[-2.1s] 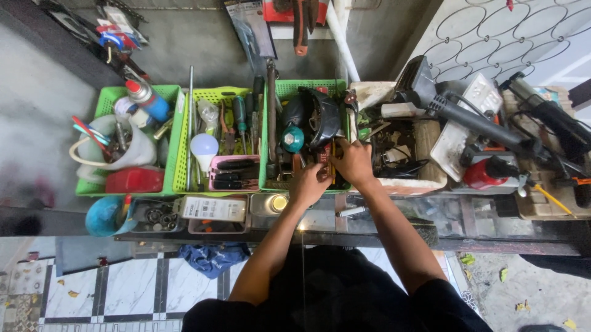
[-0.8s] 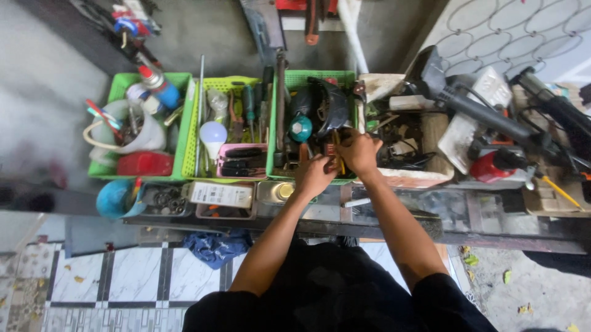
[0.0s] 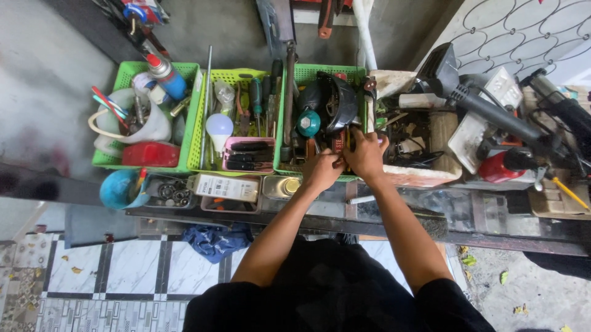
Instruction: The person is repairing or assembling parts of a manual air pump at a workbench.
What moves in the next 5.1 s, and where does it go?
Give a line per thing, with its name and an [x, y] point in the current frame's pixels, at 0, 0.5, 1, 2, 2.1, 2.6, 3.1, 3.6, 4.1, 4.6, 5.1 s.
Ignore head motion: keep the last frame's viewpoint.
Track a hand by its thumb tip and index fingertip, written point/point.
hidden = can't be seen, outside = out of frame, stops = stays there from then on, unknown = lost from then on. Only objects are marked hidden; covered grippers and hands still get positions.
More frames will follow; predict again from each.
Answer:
black rubber strap with plastic-wrapped part: [369, 87] [369, 87] [369, 87] [369, 87] [369, 87] [369, 87] [369, 87] [369, 87] [385, 91] [423, 79] [379, 114]
thin yellow tool: [348, 142] [350, 143] [355, 143] [366, 144] stops
left hand: [345, 164]/[341, 160] [342, 166]/[337, 163] [337, 167]/[336, 159] [332, 148]/[339, 125] [336, 148]/[340, 129] [374, 159]/[375, 142] [379, 152]/[375, 134] [375, 150]/[371, 134] [377, 152]/[372, 136] [379, 128]/[373, 111] [373, 119]/[375, 117]
right hand: [344, 148]/[354, 128] [345, 148]/[357, 128] [344, 148]/[354, 135] [346, 145]/[352, 136] [350, 148]/[358, 138] [392, 150]/[399, 138] [386, 120]/[392, 116] [368, 91]/[382, 79] [387, 93]/[395, 83] [425, 86]/[431, 75] [389, 120]/[388, 102]

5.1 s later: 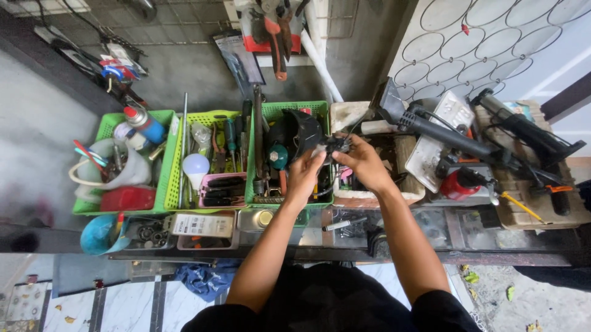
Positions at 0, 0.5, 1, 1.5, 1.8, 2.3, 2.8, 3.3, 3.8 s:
black rubber strap with plastic-wrapped part: [334, 146] [324, 161] [302, 165] [306, 162] [310, 170] [306, 178] [303, 180] [264, 183] [280, 177]
left hand: [322, 154]/[326, 151] [312, 159]/[321, 162] [299, 160]/[305, 158] [294, 168]/[298, 163] [299, 178]/[296, 173] [292, 186]/[290, 177] [301, 190]/[295, 175] [262, 175]/[268, 165] [262, 179]/[267, 175]
right hand: [335, 153]/[334, 136] [339, 160]/[337, 144] [348, 159]/[340, 155] [344, 158]/[347, 141] [312, 180]/[317, 153] [314, 181]/[311, 159] [311, 185]/[309, 167] [313, 166]/[322, 145] [311, 171]/[306, 162]

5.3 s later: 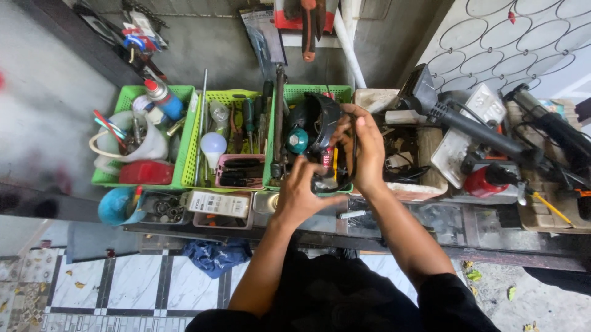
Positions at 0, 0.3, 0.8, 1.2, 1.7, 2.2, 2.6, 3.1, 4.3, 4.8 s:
black rubber strap with plastic-wrapped part: [325, 184] [321, 180] [281, 159] [282, 147] [319, 163] [320, 171] [308, 162] [320, 168] [310, 170] [321, 181]
left hand: [344, 197]/[320, 168] [326, 192]/[321, 171] [269, 162]/[278, 151] [265, 147]/[277, 143] [317, 154]/[311, 161] [313, 161]/[313, 156] [323, 167]/[318, 154] [328, 165]/[339, 153] [295, 145]/[302, 150] [336, 178]/[327, 182]
right hand: [362, 117]/[345, 105] [327, 146]/[340, 136] [318, 160]/[309, 145] [317, 182]/[310, 159] [337, 182]/[332, 176] [325, 162]/[325, 153] [326, 158]/[323, 152] [332, 161]/[325, 149] [321, 188]/[314, 184] [316, 205]/[318, 194]

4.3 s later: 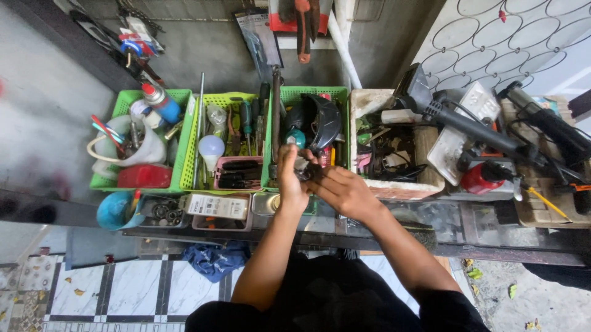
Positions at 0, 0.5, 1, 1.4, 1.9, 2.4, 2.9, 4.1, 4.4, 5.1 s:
black rubber strap with plastic-wrapped part: [307, 171] [319, 181] [322, 178] [322, 187] [332, 196] [339, 207] [329, 176] [341, 145] [341, 144] [337, 140]
left hand: [292, 146]/[299, 151] [333, 178]/[324, 183] [336, 207]/[342, 178] [326, 195]/[337, 160] [334, 193]/[349, 168] [336, 198]/[346, 181] [339, 183]/[331, 166] [336, 162]/[331, 153] stops
right hand: [318, 189]/[311, 184] [313, 205]/[315, 194] [320, 190]/[319, 159] [336, 176]/[331, 171] [363, 197]/[347, 180] [356, 205]/[350, 200] [343, 181]/[338, 175] [340, 142]/[347, 144] [342, 142]/[346, 144] [329, 140]/[337, 138]

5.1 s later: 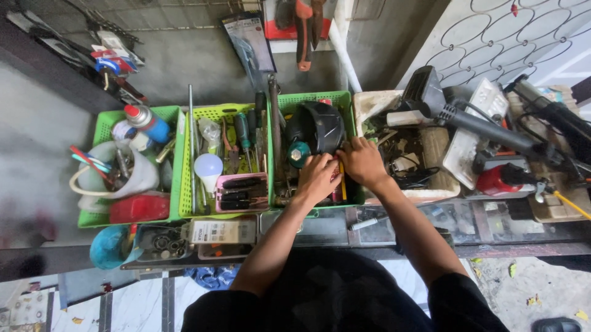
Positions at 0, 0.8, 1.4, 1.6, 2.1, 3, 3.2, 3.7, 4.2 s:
small pink-handled tool: hidden hidden hidden [379, 163] [379, 163] [385, 165] [384, 168] [379, 166] [337, 176]
left hand: [342, 175]/[336, 163] [338, 171]/[334, 159] [338, 176]/[334, 162] [341, 178]/[337, 164] [368, 183]/[365, 167] [377, 178]/[373, 162] [377, 175]/[373, 161] [378, 180]/[368, 164] [336, 187]/[329, 177]
right hand: [339, 152]/[345, 149] [342, 158]/[345, 154] [359, 153]/[361, 142] [369, 159]/[371, 150] [384, 187]/[385, 173] [401, 174]/[397, 158] [389, 174]/[383, 163] [384, 166]/[378, 163] [339, 177]/[334, 175]

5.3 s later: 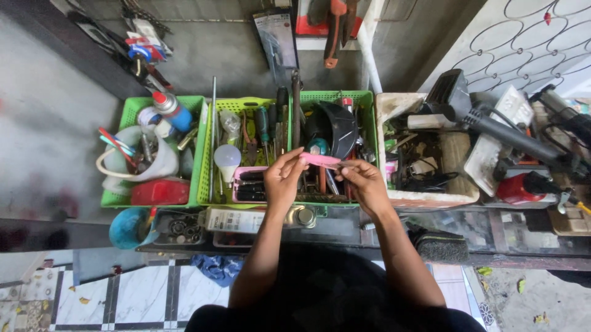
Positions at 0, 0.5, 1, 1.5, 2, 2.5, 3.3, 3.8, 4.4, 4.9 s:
small pink-handled tool: [321, 160] [325, 149] [288, 168] [252, 172] hidden hidden hidden hidden hidden hidden
black manual floor air pump: [513, 138] [513, 138] [513, 138] [513, 138] [513, 138] [513, 138] [513, 138] [513, 138] [531, 147] [546, 132]
left hand: [303, 160]/[302, 148] [323, 167]/[322, 157] [289, 179]/[285, 172] [249, 184]/[247, 168] [245, 178]/[247, 173] [275, 173]/[273, 164] [474, 154]/[491, 136] [491, 129]/[524, 105] [495, 129]/[512, 119] [483, 134]/[497, 116]
right hand: [346, 170]/[341, 164] [336, 147]/[334, 137] [289, 168]/[285, 162] [250, 175]/[252, 167] [262, 175]/[259, 170] [282, 183]/[280, 169] [490, 147]/[493, 135] [520, 141]/[510, 138] [510, 135]/[514, 132] [508, 131]/[517, 124]

